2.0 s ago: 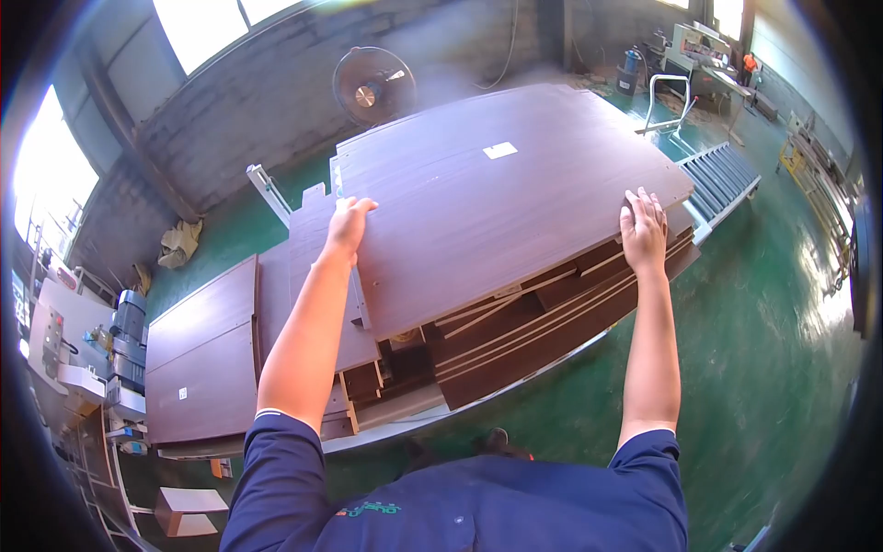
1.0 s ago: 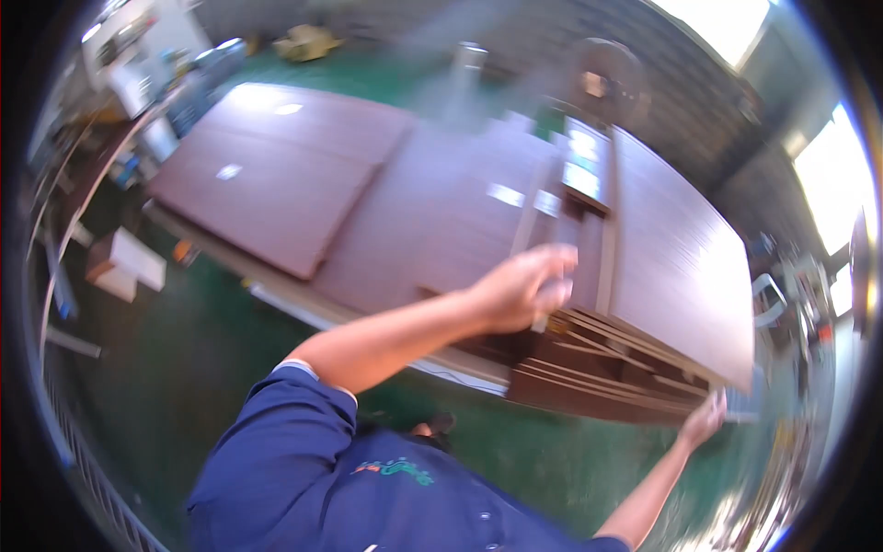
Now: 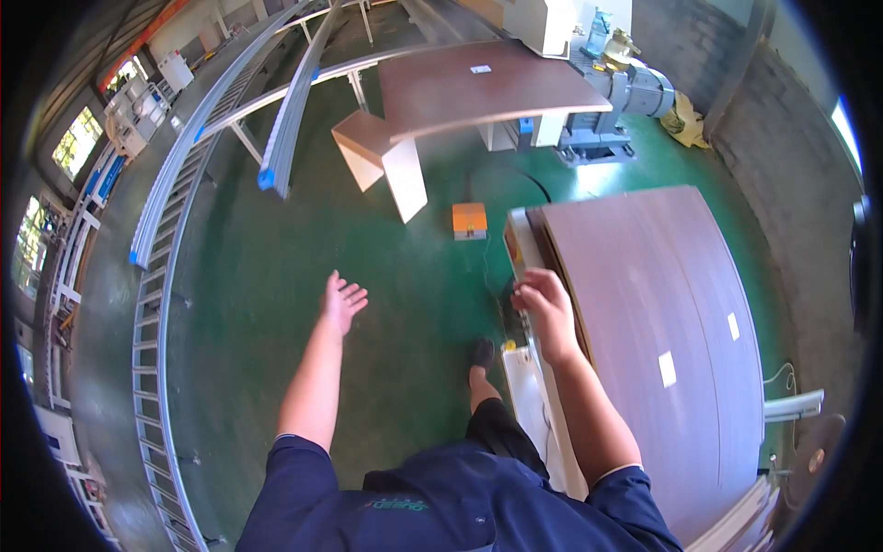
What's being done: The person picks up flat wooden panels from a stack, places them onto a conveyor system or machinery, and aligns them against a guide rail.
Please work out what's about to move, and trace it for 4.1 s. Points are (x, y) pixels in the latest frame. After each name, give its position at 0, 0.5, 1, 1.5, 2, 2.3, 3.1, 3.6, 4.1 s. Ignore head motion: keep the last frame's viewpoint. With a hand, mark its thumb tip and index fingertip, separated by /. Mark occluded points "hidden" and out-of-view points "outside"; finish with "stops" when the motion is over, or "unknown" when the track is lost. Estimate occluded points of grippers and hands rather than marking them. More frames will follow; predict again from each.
brown panel with drilled holes: (483, 86) (483, 86) (497, 87) (524, 139) (578, 274) (583, 297) (621, 324) (630, 310) (640, 302)
left hand: (335, 271)/(344, 281) (355, 121)/(348, 142) (387, 95)/(382, 102) (394, 116)/(394, 131) (474, 164)/(460, 179) (485, 191)/(468, 200) (513, 296)/(504, 304) (518, 288)/(511, 306) (525, 252)/(508, 233)
right hand: (526, 289)/(525, 275) (563, 125)/(560, 133) (549, 136)/(554, 139) (558, 221)/(569, 225) (564, 407)/(574, 411) (581, 434)/(593, 433) (555, 453)/(567, 465) (563, 462)/(580, 466) (589, 444)/(602, 455)

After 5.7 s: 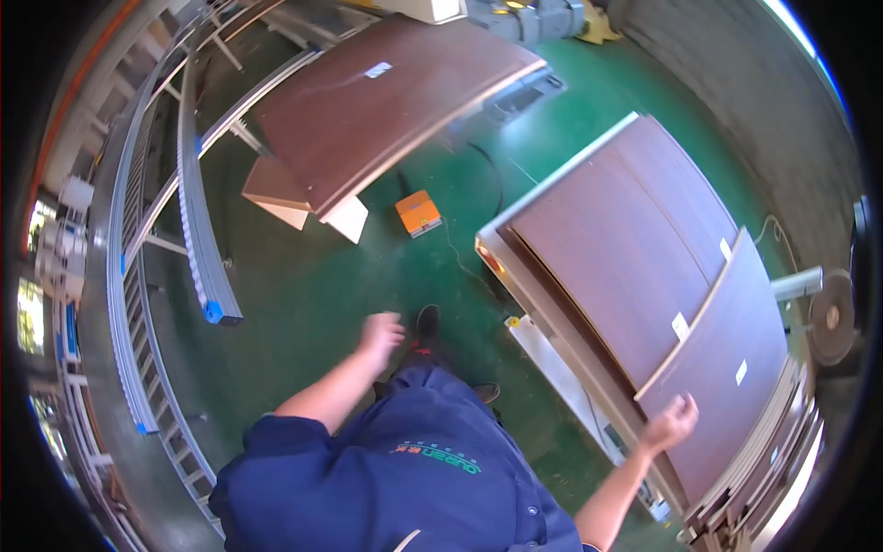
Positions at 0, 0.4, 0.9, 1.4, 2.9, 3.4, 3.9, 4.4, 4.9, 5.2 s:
grooved brown wooden panel: (386, 99) (335, 77) (377, 78) (474, 143) (631, 228) (635, 227) (631, 226) (631, 226) (631, 230) (641, 240)
left hand: (405, 319)/(412, 324) (268, 173)/(287, 182) (281, 128)/(274, 130) (354, 130)/(354, 145) (522, 152)/(506, 162) (533, 150)/(514, 161) (533, 153)/(514, 161) (528, 157)/(514, 167) (534, 163)/(515, 177) (469, 277)/(469, 273)
right hand: (678, 402)/(685, 400) (383, 175)/(387, 180) (442, 218)/(445, 217) (528, 310)/(531, 305) (609, 319)/(634, 313) (620, 318)/(643, 314) unknown

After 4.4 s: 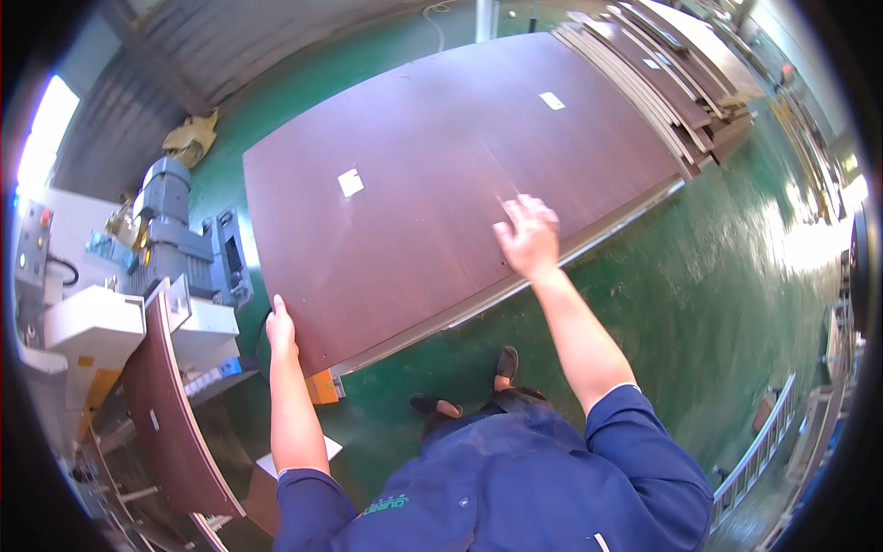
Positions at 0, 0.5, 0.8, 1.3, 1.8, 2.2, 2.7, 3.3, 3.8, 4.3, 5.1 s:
grooved brown wooden panel: (166, 421) (166, 421) (166, 421) (174, 467) (188, 454) (236, 390) (394, 321) (573, 209) (612, 177) (580, 143) (556, 123)
left hand: (276, 296)/(284, 307) (280, 295)/(292, 312) (365, 405)/(363, 404) (266, 500)/(269, 496) (222, 497)/(220, 509) (215, 459)/(226, 463) (279, 423)/(294, 425) (497, 354)/(456, 338) (560, 311)/(520, 292) (564, 245)/(523, 231) (543, 206)/(505, 198)
right hand: (503, 225)/(513, 202) (539, 211)/(549, 190) (498, 245)/(502, 232) (278, 435)/(281, 434) (320, 408)/(322, 409) (375, 364)/(381, 367) (534, 311)/(530, 316) (670, 237)/(667, 236) (685, 280)/(677, 272) (658, 208)/(666, 220) (637, 176)/(645, 189)

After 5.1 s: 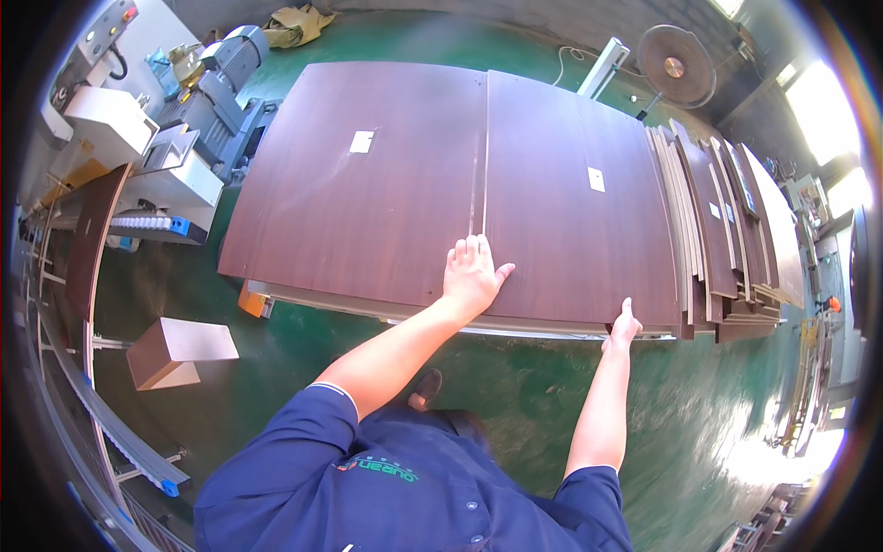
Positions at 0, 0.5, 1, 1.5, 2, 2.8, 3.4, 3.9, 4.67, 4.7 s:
grooved brown wooden panel: (91, 237) (91, 237) (91, 237) (71, 273) (110, 274) (200, 248) (306, 233) (335, 198) (350, 171) (353, 172)
left hand: (510, 266)/(481, 236) (505, 272)/(485, 248) (179, 402)/(194, 396) (139, 343)/(145, 338) (116, 343)/(110, 352) (153, 286)/(164, 299) (219, 269)/(219, 277) (234, 222)/(231, 226) (245, 191)/(242, 197) (245, 191)/(242, 197)
right hand: (629, 298)/(629, 315) (633, 296)/(622, 302) (295, 332)/(294, 329) (180, 321)/(192, 323) (217, 317)/(220, 317) (369, 351)/(363, 347) (401, 388)/(414, 364) (412, 323)/(420, 305) (423, 282)/(432, 264) (423, 282)/(433, 264)

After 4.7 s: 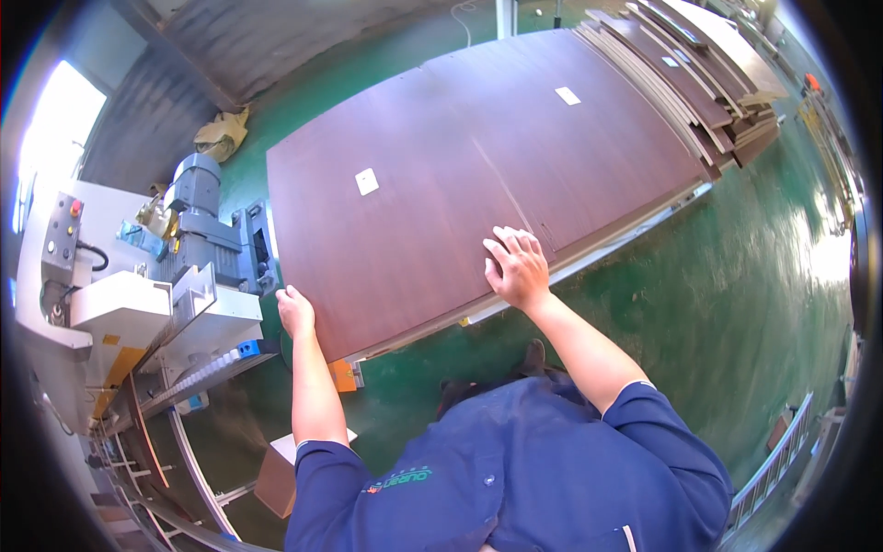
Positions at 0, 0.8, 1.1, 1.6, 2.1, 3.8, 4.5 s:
grooved brown wooden panel: (384, 206) (383, 204) (382, 205) (381, 204) (377, 205) (364, 194) (364, 194)
narrow brown wooden panel: hidden (167, 416) (167, 416) (167, 416) (167, 416) (197, 405) (249, 379)
left hand: (287, 285)/(287, 293) (288, 286)/(285, 295) (288, 287)/(286, 296) (287, 286)/(284, 295) (289, 283)/(286, 290) (266, 489)/(258, 497) (320, 477)/(312, 477)
right hand: (492, 259)/(491, 240) (500, 259)/(497, 240) (502, 256)/(497, 239) (499, 252)/(494, 237) (512, 249)/(505, 233) (396, 260)/(400, 236) (360, 355)/(348, 330)

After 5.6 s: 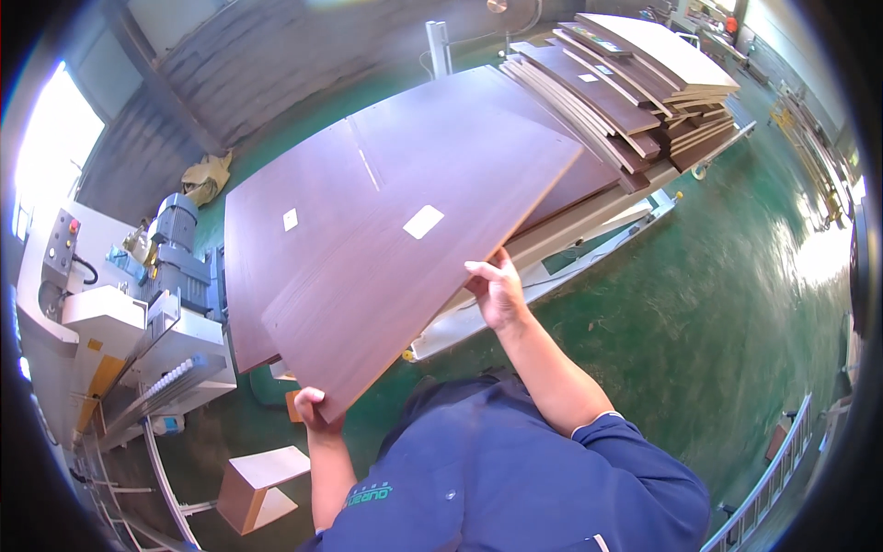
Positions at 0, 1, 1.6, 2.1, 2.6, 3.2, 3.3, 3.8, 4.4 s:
narrow brown wooden panel: (414, 255) (413, 231) (390, 238) (374, 250) (360, 251) (365, 229) (361, 235) (415, 229) (321, 258)
left hand: (314, 395)/(319, 357) (307, 349)/(321, 326) (320, 318)/(334, 319) (303, 304)/(324, 306) (299, 312)/(305, 307) (300, 302)/(281, 293) (304, 306)/(283, 295) (262, 344)/(254, 346) (196, 398)/(209, 398)
right hand: (472, 264)/(478, 238) (463, 269)/(472, 245) (478, 259)/(471, 255) (460, 256)/(455, 263) (410, 284)/(407, 278) (494, 236)/(512, 217) (481, 244)/(498, 217) (497, 219)/(515, 204) (312, 298)/(309, 286)

